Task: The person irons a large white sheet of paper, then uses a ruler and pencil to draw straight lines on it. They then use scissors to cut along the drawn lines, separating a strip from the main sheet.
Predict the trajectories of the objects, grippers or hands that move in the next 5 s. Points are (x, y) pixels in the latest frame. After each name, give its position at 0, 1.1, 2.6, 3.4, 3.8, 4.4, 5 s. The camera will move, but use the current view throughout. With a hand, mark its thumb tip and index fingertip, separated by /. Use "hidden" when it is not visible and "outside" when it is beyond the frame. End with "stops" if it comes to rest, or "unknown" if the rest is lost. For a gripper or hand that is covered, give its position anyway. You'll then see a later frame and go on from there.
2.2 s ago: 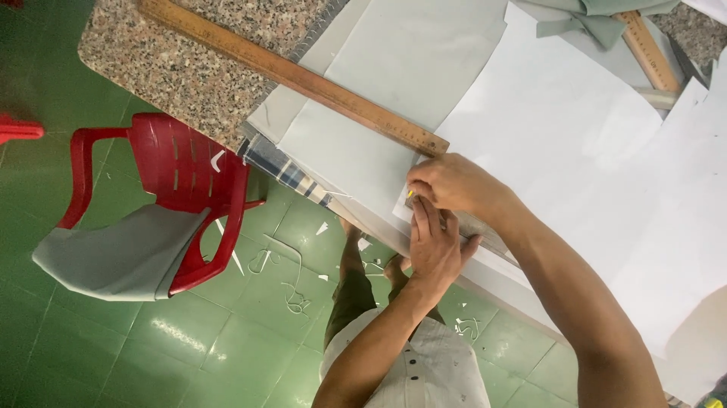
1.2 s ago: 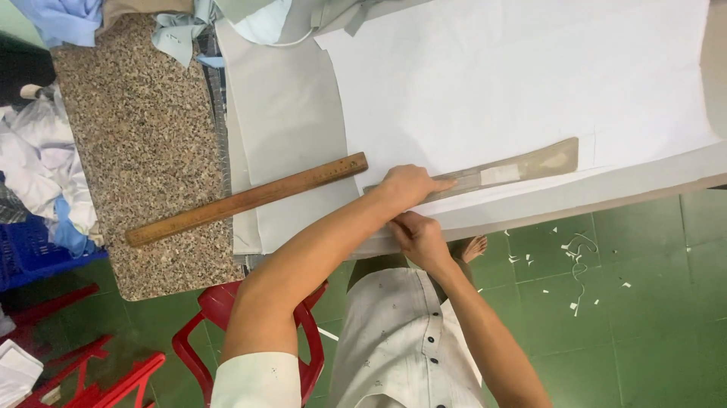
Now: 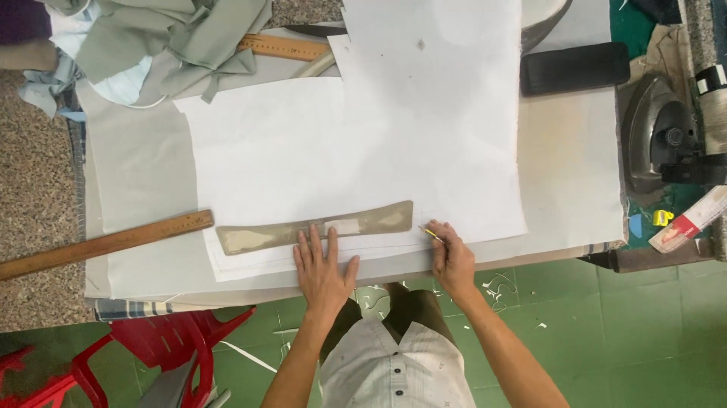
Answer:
tan cardboard collar template: (316, 231) (332, 208) (328, 206) (327, 205) (327, 206) (328, 204) (336, 208)
short yellow pencil: (432, 233) (430, 173) (449, 198) (428, 154) (347, 190) (496, 165) (439, 187)
left hand: (357, 256)/(332, 230) (369, 235)/(339, 207) (412, 239)/(393, 208) (420, 232)/(405, 202) (416, 229)/(402, 209) (370, 217)/(400, 200) (352, 196)/(403, 200)
right hand: (435, 238)/(437, 235) (419, 210)/(424, 182) (452, 198)/(450, 192) (432, 155)/(431, 150) (351, 189)/(348, 188) (502, 171)/(502, 165) (300, 241)/(301, 247)

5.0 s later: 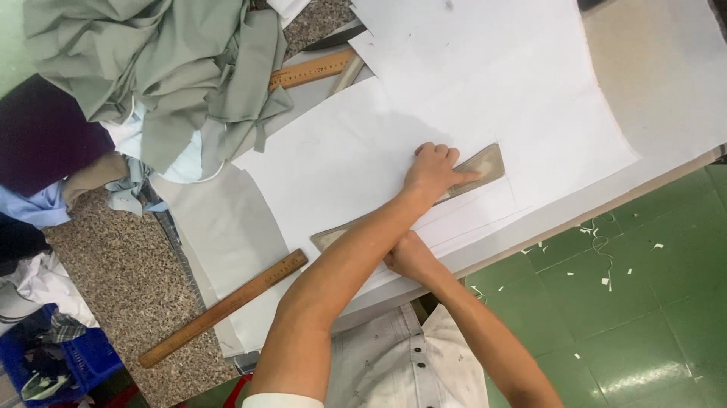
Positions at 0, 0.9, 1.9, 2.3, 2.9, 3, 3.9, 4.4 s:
tan cardboard collar template: (413, 206) (397, 212) stops
long wooden ruler: (224, 308) (218, 312) (236, 302) (235, 302) (237, 301) (237, 301) (214, 298) (214, 298)
short yellow pencil: (525, 147) (453, 202) (346, 219) (325, 273) (319, 271) (320, 270) (447, 138) (434, 128)
left hand: (425, 188)/(480, 174) (331, 248)/(322, 231) (296, 278)/(293, 264) (294, 278)/(295, 263) (295, 278)/(296, 263) (294, 279)/(296, 263) (397, 256)/(366, 241) (392, 252)/(361, 237)
right hand: (386, 249)/(390, 254) (460, 211)/(457, 206) (330, 249)/(341, 225) (331, 278)/(325, 271) (324, 274)/(320, 271) (324, 275)/(322, 272) (447, 181)/(444, 147) (436, 195)/(434, 132)

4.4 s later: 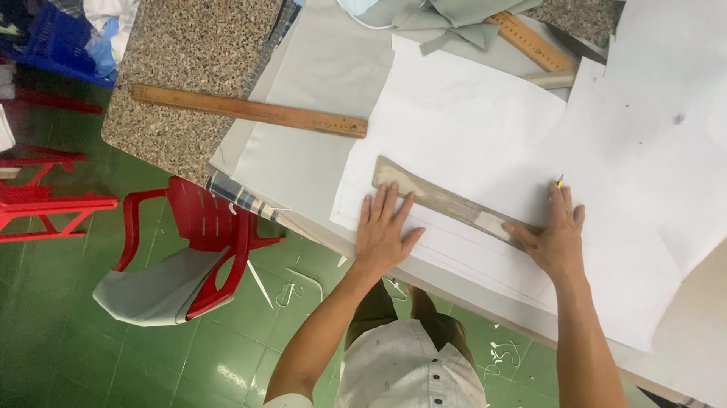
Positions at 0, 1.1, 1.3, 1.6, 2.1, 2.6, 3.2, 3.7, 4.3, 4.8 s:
tan cardboard collar template: (463, 210) (447, 204) (447, 204) (449, 203) (448, 202) (436, 199) (433, 194) (455, 206) (454, 204) (476, 136)
short yellow pencil: (560, 182) (525, 218) (530, 217) (529, 216) (503, 197) (433, 183) (357, 167) (400, 202) (439, 214) (468, 224)
left hand: (425, 229)/(414, 194) (398, 212)/(371, 178) (399, 214)/(374, 180) (399, 212)/(376, 179) (421, 201)/(395, 182) (425, 197)/(388, 174) (421, 198)/(386, 176) (388, 187)/(400, 187) (395, 192)/(432, 203) (405, 141)/(410, 127)
right hand: (502, 226)/(551, 185) (496, 242)/(516, 221) (500, 239)/(520, 220) (502, 237)/(521, 219) (502, 204)/(502, 202) (346, 140)/(352, 141) (357, 159)/(361, 164) (400, 211)/(404, 196) (398, 204)/(399, 200) (468, 233)/(471, 226)

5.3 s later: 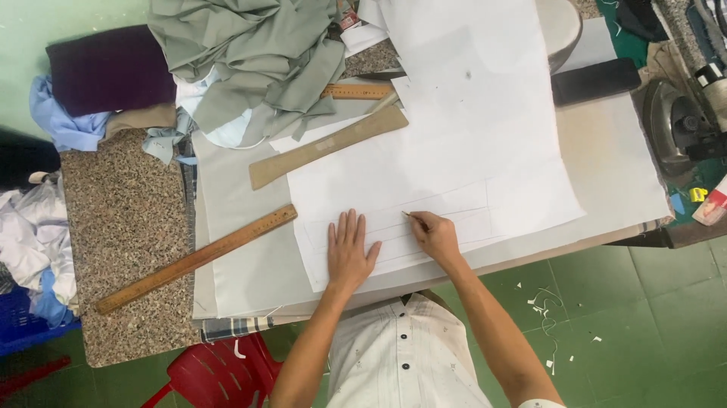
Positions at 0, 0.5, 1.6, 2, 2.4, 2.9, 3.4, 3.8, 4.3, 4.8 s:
long wooden ruler: (197, 258) (197, 258) (200, 257) (201, 255) (296, 249) (328, 280) stops
short yellow pencil: (411, 216) (419, 221) (452, 242) (431, 251) (399, 245) (381, 258) (372, 255) (333, 246) (321, 243) (299, 212)
left hand: (380, 242)/(364, 217) (379, 242)/(363, 216) (260, 241)/(247, 219) (218, 240)/(211, 241) (285, 239)/(286, 243) (308, 253)/(306, 259) (323, 273)/(299, 229) stops
right hand: (414, 221)/(411, 218) (421, 226)/(418, 222) (458, 266)/(451, 248) (426, 263)/(428, 249) (396, 245)/(397, 244) (378, 260)/(379, 257) (368, 253)/(370, 254) (330, 246)/(333, 244) (319, 246)/(321, 245) (297, 213)/(300, 213)

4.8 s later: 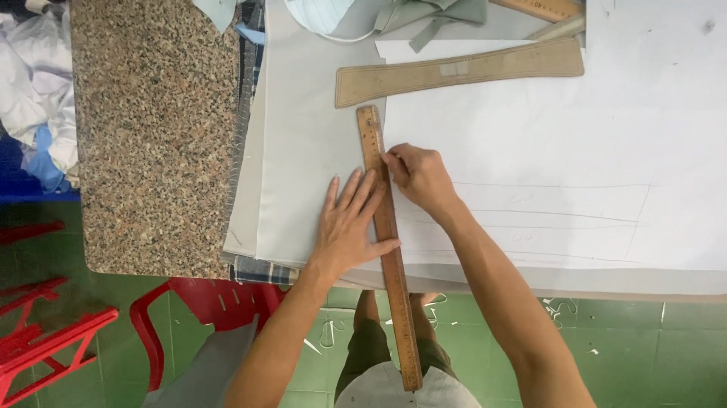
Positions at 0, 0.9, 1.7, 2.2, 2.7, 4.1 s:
long wooden ruler: (390, 249) (384, 291) (381, 285) (388, 288) (547, 270) (623, 271)
short yellow pencil: (390, 156) (443, 280) (399, 250) (412, 287) (568, 359) (669, 230)
left hand: (401, 242)/(384, 183) (396, 288)/(376, 225) (394, 286)/(379, 224) (397, 282)/(376, 222) (576, 284)/(564, 213) (639, 271)/(638, 198)
right hand: (388, 156)/(390, 157) (440, 282)/(437, 277) (395, 252)/(395, 249) (415, 291)/(414, 286) (565, 356)/(554, 348) (677, 227)/(661, 223)

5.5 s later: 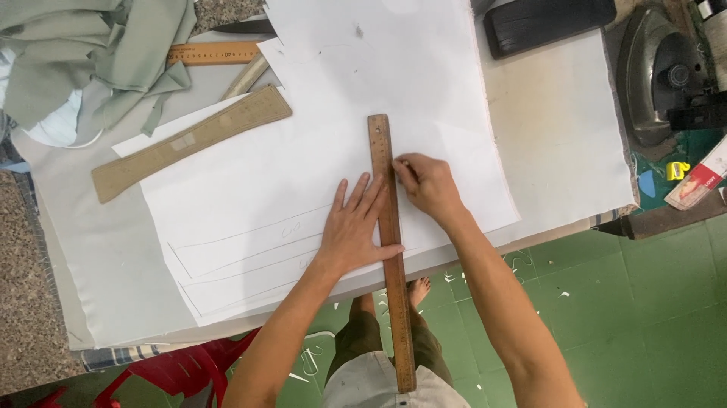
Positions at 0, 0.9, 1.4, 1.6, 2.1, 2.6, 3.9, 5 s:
long wooden ruler: (392, 254) (401, 280) (399, 274) (399, 273) (406, 284) (381, 310) (175, 166) (191, 178)
short yellow pencil: (401, 162) (425, 240) (417, 242) (416, 240) (450, 285) hidden (281, 165) (255, 175)
large white paper sheet: (341, 147) (341, 147) (341, 147) (341, 147) (341, 147) (341, 147) (341, 147) (343, 110)
left hand: (405, 248)/(388, 185) (410, 279)/(395, 208) (410, 278)/(395, 207) (410, 276)/(395, 206) (417, 278)/(389, 207) (364, 315)/(337, 269) (189, 179)/(185, 153) (327, 188)/(301, 154)
right hand: (397, 165)/(396, 162) (419, 243)/(417, 239) (410, 243)/(409, 238) (409, 241)/(407, 236) (440, 286)/(438, 275) (442, 322)/(433, 306) (273, 189)/(277, 169) (395, 142)/(371, 114)

